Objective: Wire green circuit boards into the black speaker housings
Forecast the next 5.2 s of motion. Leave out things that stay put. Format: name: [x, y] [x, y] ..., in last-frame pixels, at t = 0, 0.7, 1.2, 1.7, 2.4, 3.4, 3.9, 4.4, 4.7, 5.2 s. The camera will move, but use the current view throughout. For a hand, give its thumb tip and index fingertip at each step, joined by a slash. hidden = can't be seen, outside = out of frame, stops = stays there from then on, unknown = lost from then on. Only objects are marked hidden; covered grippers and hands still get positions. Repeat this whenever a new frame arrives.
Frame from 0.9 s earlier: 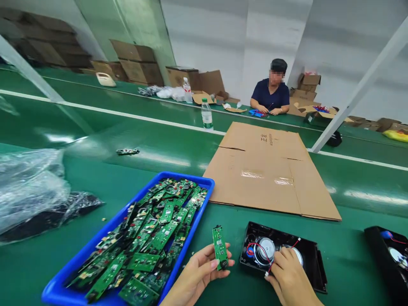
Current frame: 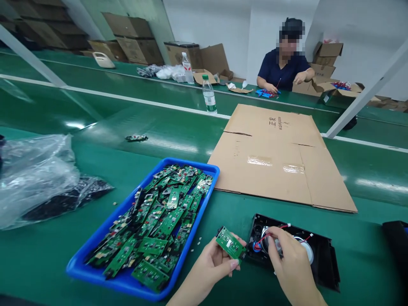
green circuit board: [231, 244] [239, 253] [239, 257] [243, 260] [251, 269] [246, 267] [241, 264] [250, 275] [251, 268] [271, 268]
left hand: [238, 258]/[239, 243] [229, 262]/[243, 244] [234, 260]/[236, 232] [242, 266]/[245, 245] [247, 287]/[261, 263] [246, 279]/[254, 255] [243, 275]/[245, 250] [250, 280]/[247, 262] [258, 274]/[247, 256] [275, 274]/[268, 255]
right hand: [271, 238]/[265, 233] [261, 243]/[257, 248] [252, 252]/[252, 265] [252, 255]/[250, 270] [253, 263]/[259, 281] [249, 265]/[257, 279] unknown

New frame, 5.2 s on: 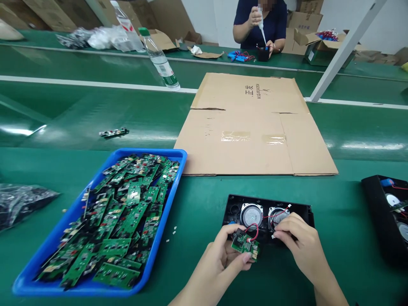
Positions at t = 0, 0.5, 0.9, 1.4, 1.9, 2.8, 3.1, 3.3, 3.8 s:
green circuit board: [245, 245] [254, 227] [255, 223] [253, 221] [253, 227] [250, 227] [247, 226] stops
left hand: [248, 251]/[244, 232] [253, 236]/[248, 219] [258, 231]/[251, 215] [255, 232]/[262, 215] [253, 234]/[264, 222] [250, 234]/[253, 219] [249, 232]/[255, 216] [250, 232]/[256, 216] [249, 232]/[258, 218]
right hand: [275, 229]/[275, 236] [268, 231]/[271, 240] [264, 234]/[267, 242] [265, 235]/[262, 237] [261, 231]/[257, 233] [268, 220]/[261, 223] [263, 228]/[258, 236] stops

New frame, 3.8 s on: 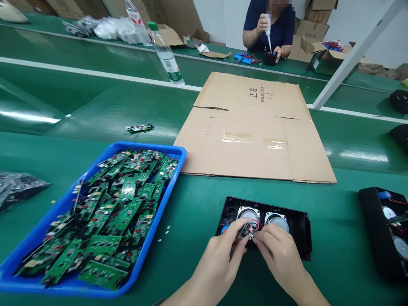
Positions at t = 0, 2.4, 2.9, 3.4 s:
green circuit board: [246, 231] [407, 226] stops
black speaker housing: hidden [282, 112] [271, 116] [248, 150]
right hand: [257, 237]/[251, 242] [301, 181]/[300, 171] [255, 134]/[259, 131] [266, 154]/[261, 155]

